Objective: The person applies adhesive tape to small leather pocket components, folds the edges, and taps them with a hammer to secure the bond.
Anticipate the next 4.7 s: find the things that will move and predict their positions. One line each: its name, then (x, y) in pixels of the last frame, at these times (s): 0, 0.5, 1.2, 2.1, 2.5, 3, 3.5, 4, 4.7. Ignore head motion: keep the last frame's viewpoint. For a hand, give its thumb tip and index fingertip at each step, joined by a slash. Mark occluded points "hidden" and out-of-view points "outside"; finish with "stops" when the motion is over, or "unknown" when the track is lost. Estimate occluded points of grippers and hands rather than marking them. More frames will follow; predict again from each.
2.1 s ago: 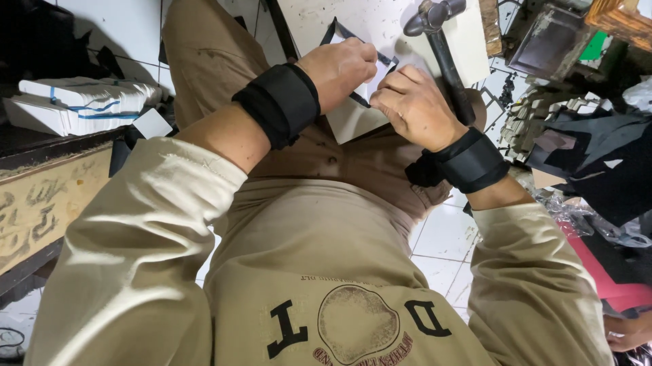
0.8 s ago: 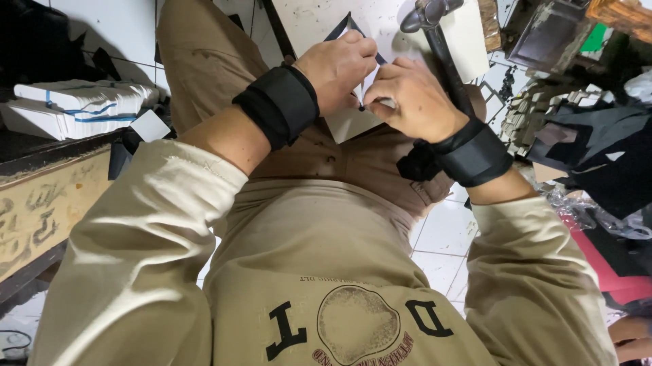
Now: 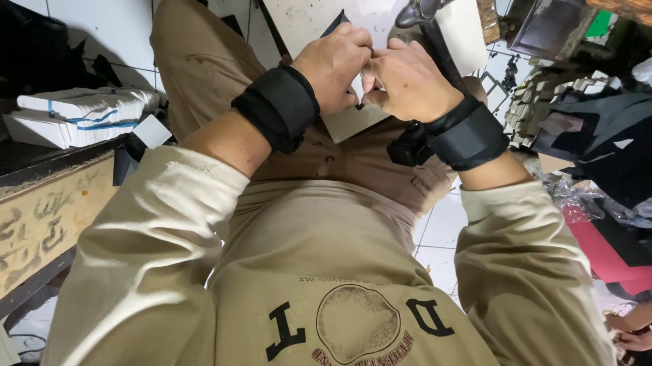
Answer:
black leather card pocket with white backing: (352, 61) (352, 59) (349, 58) (355, 57) (355, 60) (352, 61) (344, 59) (402, 49) (426, 57)
ball-peen hammer with black handle: (433, 43) (432, 41) (402, 109) (381, 110) (377, 102) (386, 113) (438, 60) (442, 62) (457, 75)
left hand: (352, 98)/(365, 66) (344, 88)/(349, 71) (343, 90)/(347, 74) (340, 66)/(350, 66) (338, 69)/(348, 70) (340, 64)/(347, 68) (336, 89)/(336, 82) (367, 49)/(378, 22) (387, 49)/(391, 3)
right hand: (369, 102)/(374, 95) (420, 54)/(445, 21) (388, 118)/(406, 113) (374, 119)/(385, 105) (373, 115)/(383, 100) (381, 125)/(394, 111) (434, 70)/(442, 46) (446, 70)/(431, 60) (444, 62)/(425, 46)

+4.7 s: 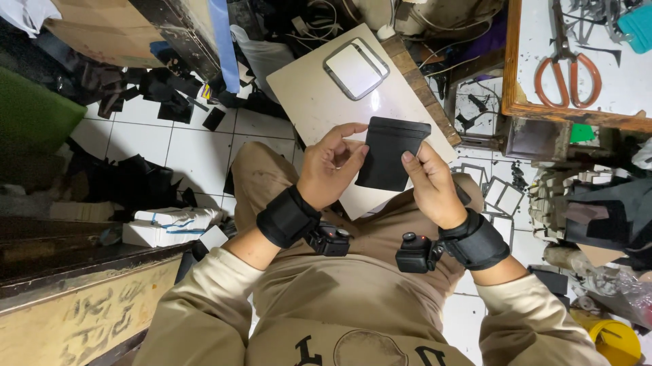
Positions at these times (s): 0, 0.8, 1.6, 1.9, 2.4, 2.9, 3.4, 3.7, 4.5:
black leather card pocket with white backing: (392, 154) (392, 157) (395, 158) (394, 159) (384, 156) (351, 160) stops
left hand: (364, 151)/(364, 127) (366, 155)/(367, 135) (367, 158)/(366, 134) (366, 160)/(365, 136) (373, 155)/(377, 149) (344, 186)/(347, 174) (342, 184)/(344, 175) (343, 180)/(345, 173) (339, 178)/(344, 175)
right hand: (406, 155)/(393, 147) (405, 156)/(394, 143) (408, 153)/(395, 140) (407, 154)/(394, 141) (384, 166)/(382, 154) (368, 198)/(367, 187) (365, 192)/(366, 190) stops

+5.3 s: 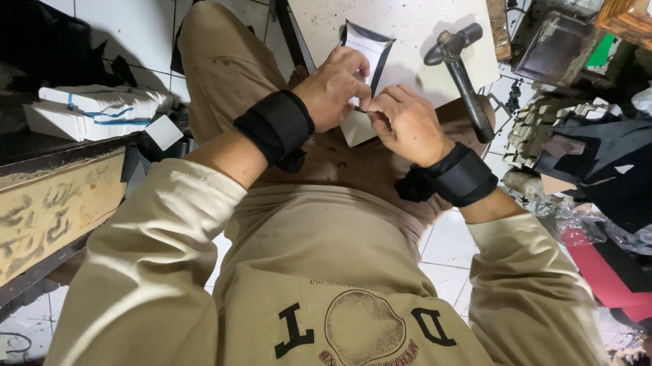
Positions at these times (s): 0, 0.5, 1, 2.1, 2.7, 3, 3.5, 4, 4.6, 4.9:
black leather card pocket with white backing: (364, 65) (364, 70) (362, 68) (371, 62) stops
left hand: (348, 106)/(361, 107) (348, 101)/(355, 80) (353, 100)/(349, 58) (357, 104)/(349, 73) (358, 102)/(354, 74) (358, 102)/(354, 75) (355, 103)/(355, 74) (362, 102)/(352, 74) (359, 96)/(356, 67) (355, 96)/(353, 69)
right hand: (376, 117)/(369, 108) (374, 122)/(372, 113) (376, 116)/(371, 109) (371, 114)/(368, 108) (370, 114)/(368, 105) (370, 112)/(368, 108) (373, 109)/(371, 104) (372, 108)/(367, 103) (373, 100)/(379, 82) (444, 79)/(468, 52)

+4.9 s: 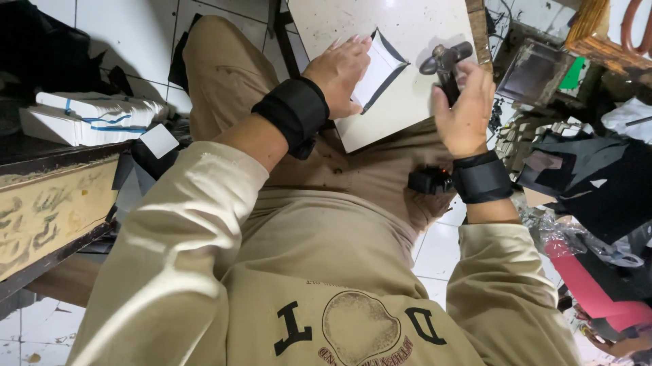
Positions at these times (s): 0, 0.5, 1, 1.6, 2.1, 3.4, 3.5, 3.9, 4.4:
black leather card pocket with white backing: (375, 70) (374, 70) (378, 69) (375, 70) (374, 71) (421, 77) stops
ball-peen hammer with black handle: (451, 90) (395, 124) (389, 126) (386, 123) (449, 89) hidden hidden hidden hidden
left hand: (356, 104)/(354, 79) (346, 98)/(350, 82) (347, 92)/(352, 77) (345, 96)/(350, 79) (354, 91)/(344, 55) (396, 65)/(392, 48) (394, 65)/(391, 47) (398, 66)/(394, 32) (402, 69)/(397, 29)
right hand: (439, 90)/(460, 66) (379, 131)/(395, 124) (379, 133)/(395, 121) (378, 128)/(392, 117) (443, 93)/(455, 73) (445, 75)/(469, 49) (446, 75)/(478, 45) stops

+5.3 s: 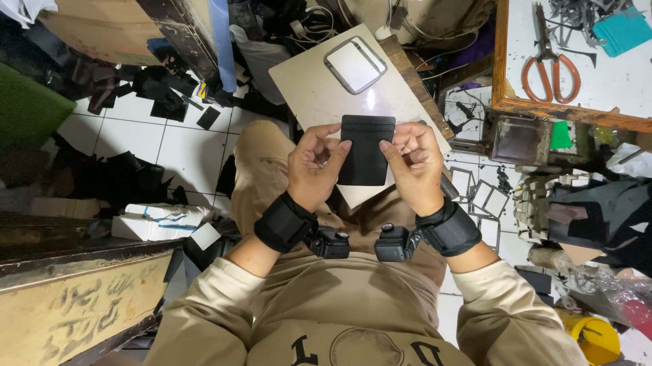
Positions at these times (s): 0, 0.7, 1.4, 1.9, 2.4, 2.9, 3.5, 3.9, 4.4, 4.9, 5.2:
black leather card pocket with white backing: (365, 150) (364, 156) (369, 164) (358, 144) (332, 172) (336, 168) stops
left hand: (347, 146)/(339, 129) (347, 155)/(336, 123) (354, 161)/(350, 133) (327, 145)/(314, 121) (341, 196)/(340, 174) (338, 187)/(339, 171) (343, 189)/(339, 169) (344, 184)/(340, 169) (343, 186)/(352, 186) (348, 191)/(349, 188) (349, 191)/(349, 182)
right hand: (384, 145)/(397, 129) (381, 151)/(394, 134) (382, 155)/(392, 139) (374, 160)/(375, 150) (351, 195)/(348, 180) (351, 194)/(353, 187) (353, 191)/(354, 189) stops

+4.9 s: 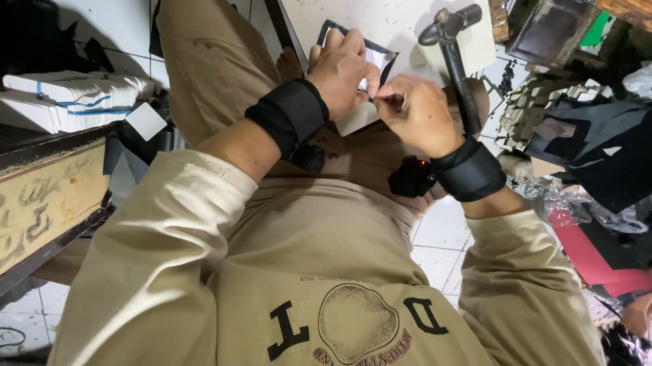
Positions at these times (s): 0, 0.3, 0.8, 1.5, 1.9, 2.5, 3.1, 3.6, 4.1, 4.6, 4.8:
left hand: (363, 102)/(367, 98) (363, 102)/(367, 90) (366, 102)/(367, 100) (362, 101)/(367, 84) (356, 98)/(360, 74) (353, 103)/(361, 79) (352, 94)/(362, 76) (354, 102)/(357, 73) (359, 103)/(365, 68) (352, 104)/(361, 71) (354, 102)/(360, 70)
right hand: (378, 102)/(378, 96) (377, 104)/(380, 98) (381, 106)/(379, 99) (378, 106)/(378, 99) (371, 113)/(368, 101) (373, 112)/(368, 108) (371, 111)/(370, 101) (371, 106)/(368, 104) (374, 105)/(370, 102) (374, 103)/(370, 101) (366, 99)/(370, 74)

